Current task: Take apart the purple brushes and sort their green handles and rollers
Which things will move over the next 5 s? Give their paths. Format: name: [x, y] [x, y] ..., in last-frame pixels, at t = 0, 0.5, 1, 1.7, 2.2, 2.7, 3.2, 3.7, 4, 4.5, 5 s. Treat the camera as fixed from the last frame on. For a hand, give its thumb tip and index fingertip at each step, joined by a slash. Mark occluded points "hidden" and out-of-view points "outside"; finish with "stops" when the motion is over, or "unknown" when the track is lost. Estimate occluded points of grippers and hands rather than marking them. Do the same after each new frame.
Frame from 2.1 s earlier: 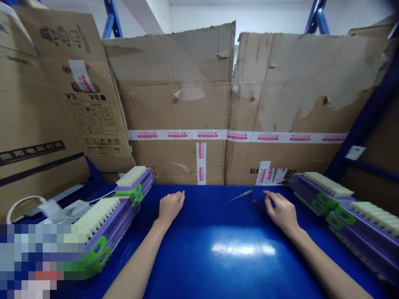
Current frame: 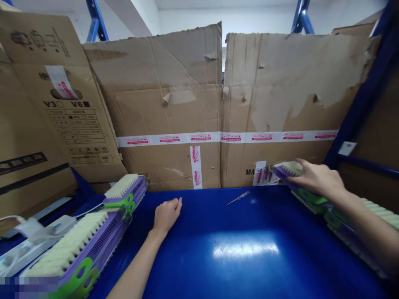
purple scrub brush: [299, 180] [228, 215] [219, 218] [206, 204] [202, 205] [204, 208] [206, 211] [201, 206] [199, 202] [197, 199] [197, 200]
clear plastic cover: hidden [209, 205] [215, 203] [223, 201] [219, 207] [222, 209] [225, 212] [228, 207] [229, 204] [228, 201] [234, 202]
left hand: [180, 199]/[176, 211] [189, 201]/[185, 212] [215, 227]/[209, 209] [191, 214]/[204, 205] [212, 216]/[203, 191] [215, 220]/[204, 202] [223, 220]/[214, 201] [213, 216]/[205, 195] [211, 215]/[203, 193] [213, 212]/[203, 193] [210, 208]/[202, 193]
right hand: [287, 177]/[294, 163] [224, 215]/[226, 192] [229, 190]/[229, 185] [246, 204]/[240, 198] [238, 201]/[236, 192] [222, 199]/[225, 192] [225, 197]/[225, 193] [229, 195]/[228, 192] [229, 196]/[232, 188] [228, 204]/[233, 191] [240, 196]/[244, 191]

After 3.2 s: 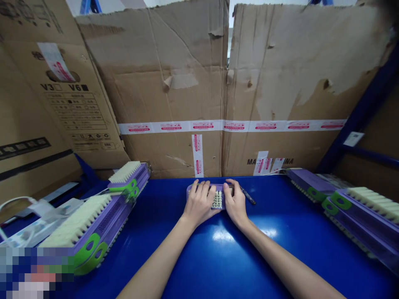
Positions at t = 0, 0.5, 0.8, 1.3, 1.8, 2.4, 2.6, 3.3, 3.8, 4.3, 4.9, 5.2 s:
purple scrub brush: [207, 197] [202, 192] [200, 189] [199, 186] [198, 186] [196, 186] stops
small screwdriver: [247, 194] [247, 194] hidden hidden hidden [245, 189] [250, 185] [231, 187] [231, 189] [229, 190] [226, 193] [225, 194]
clear plastic cover: [226, 196] [228, 192] [231, 189] [230, 188] [236, 189] stops
small white roller with green base: [220, 192] [220, 193] [218, 191] [216, 186] stops
left hand: [224, 205]/[215, 188] [213, 202]/[206, 183] [212, 201]/[204, 181] [214, 198]/[204, 181] [211, 194]/[203, 180] [212, 188]/[203, 177] [212, 187]/[205, 177] [213, 185]/[214, 179] stops
right hand: [226, 184]/[225, 181] [230, 182]/[229, 180] [230, 183]/[233, 176] [229, 191]/[234, 179] [241, 184]/[245, 179] [248, 193]/[246, 191] [250, 186]/[247, 181] [238, 191]/[230, 186] [236, 192]/[229, 188] [235, 192]/[228, 191] [227, 199]/[222, 188] [228, 199]/[222, 187]

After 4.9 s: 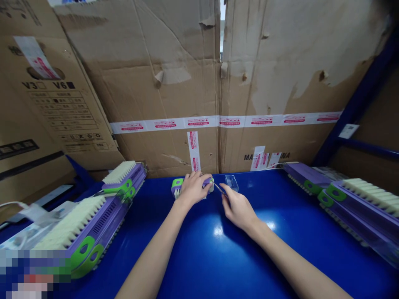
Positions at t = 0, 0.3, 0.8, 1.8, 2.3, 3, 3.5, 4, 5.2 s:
small screwdriver: [222, 190] [222, 191] [234, 178] [232, 180] [238, 176] [236, 176] [241, 178] [236, 182] [259, 174]
small white roller with green base: [211, 185] [212, 186] [211, 185] [218, 181] [230, 177] [231, 179] [232, 184] [238, 178] [275, 174]
left hand: [211, 183]/[211, 176] [212, 183]/[212, 176] [211, 183]/[210, 179] [217, 175]/[214, 176] [211, 173]/[206, 173] [199, 174]/[193, 179] [199, 174]/[192, 180] [198, 174]/[192, 180] [200, 174]/[195, 181]
right hand: [224, 196]/[219, 184] [225, 196]/[219, 184] [234, 185]/[234, 176] [224, 186]/[228, 175] [229, 180]/[236, 170] [227, 182]/[236, 172] [237, 179]/[238, 178] [240, 185]/[239, 183] [261, 177]/[260, 173]

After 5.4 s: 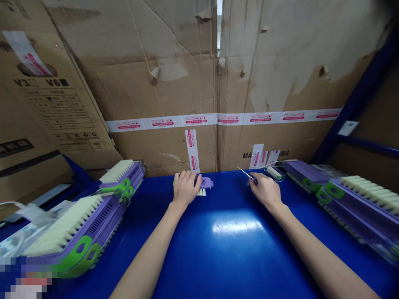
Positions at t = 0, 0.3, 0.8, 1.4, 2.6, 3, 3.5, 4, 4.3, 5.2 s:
purple scrub brush: [195, 184] [194, 185] [209, 189] [209, 188] [212, 184] [214, 181] [215, 180] [214, 180] [214, 182] [212, 186]
small screwdriver: [250, 176] [248, 178] [240, 180] [234, 182] [230, 186] [232, 181] [233, 182] [236, 180] [236, 180] [232, 180]
left hand: [200, 175]/[196, 179] [201, 177]/[198, 179] [226, 199]/[214, 183] [225, 197]/[213, 181] [223, 198]/[214, 177] [219, 192]/[213, 176] [221, 196]/[215, 174] [223, 198]/[217, 175] [224, 200]/[218, 178] [208, 189]/[218, 173]
right hand: [251, 178]/[249, 173] [250, 180]/[248, 176] [239, 182]/[236, 181] [226, 186]/[224, 176] [223, 189]/[225, 173] [225, 185]/[233, 170] [226, 184]/[230, 172] [227, 184]/[229, 174] [228, 186]/[228, 176] [233, 177]/[226, 182]

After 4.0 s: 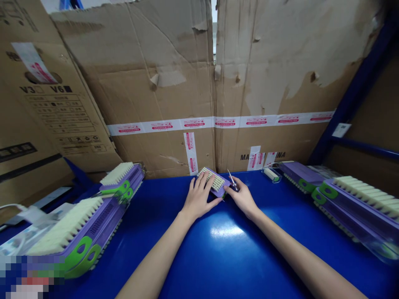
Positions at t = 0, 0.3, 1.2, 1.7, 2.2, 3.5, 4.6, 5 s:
purple scrub brush: [213, 182] [212, 184] [210, 188] [200, 191] [201, 192] [203, 195] [197, 191] [197, 191]
small screwdriver: [234, 182] [234, 182] [230, 181] [229, 183] [225, 185] [215, 187] [224, 183] [235, 183]
green handle piece: hidden hidden hidden hidden [211, 198] [211, 205] [224, 188] [227, 181]
left hand: [221, 199]/[215, 177] [221, 201]/[216, 180] [206, 191]/[216, 175] [216, 208]/[210, 182] [215, 206]/[211, 183] [208, 187]/[202, 187] [199, 181]/[193, 182] [198, 181]/[193, 182]
right hand: [225, 186]/[227, 176] [225, 188]/[226, 178] [231, 178]/[223, 183] [226, 184]/[224, 182] [219, 193]/[220, 179] [211, 209]/[213, 180] [221, 191]/[228, 174] [230, 184]/[232, 175]

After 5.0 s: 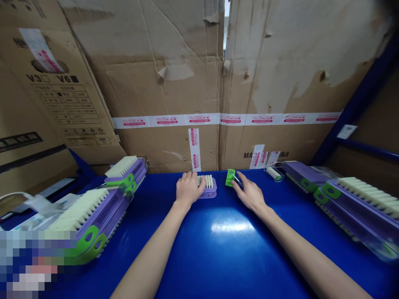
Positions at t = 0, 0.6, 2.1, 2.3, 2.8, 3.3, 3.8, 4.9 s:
purple scrub brush: [201, 186] [201, 187] [207, 190] [205, 189] [187, 184] [183, 183] stops
small screwdriver: [238, 180] [230, 181] [221, 187] [225, 184] [241, 175] [249, 175] [246, 176] [239, 179]
green handle piece: hidden hidden hidden hidden [208, 183] [213, 192] [214, 190] [220, 191]
left hand: [202, 177]/[196, 178] [203, 178]/[196, 180] [209, 182]/[204, 184] [206, 180]/[201, 182] [192, 174]/[191, 174] [219, 201]/[212, 178] [213, 189]/[217, 182] [221, 194]/[222, 185]
right hand: [234, 181]/[235, 172] [230, 184]/[227, 180] [218, 197]/[215, 180] [221, 193]/[219, 178] [234, 179]/[233, 178] [241, 174]/[240, 178] [238, 174]/[236, 178] [226, 182]/[227, 182]

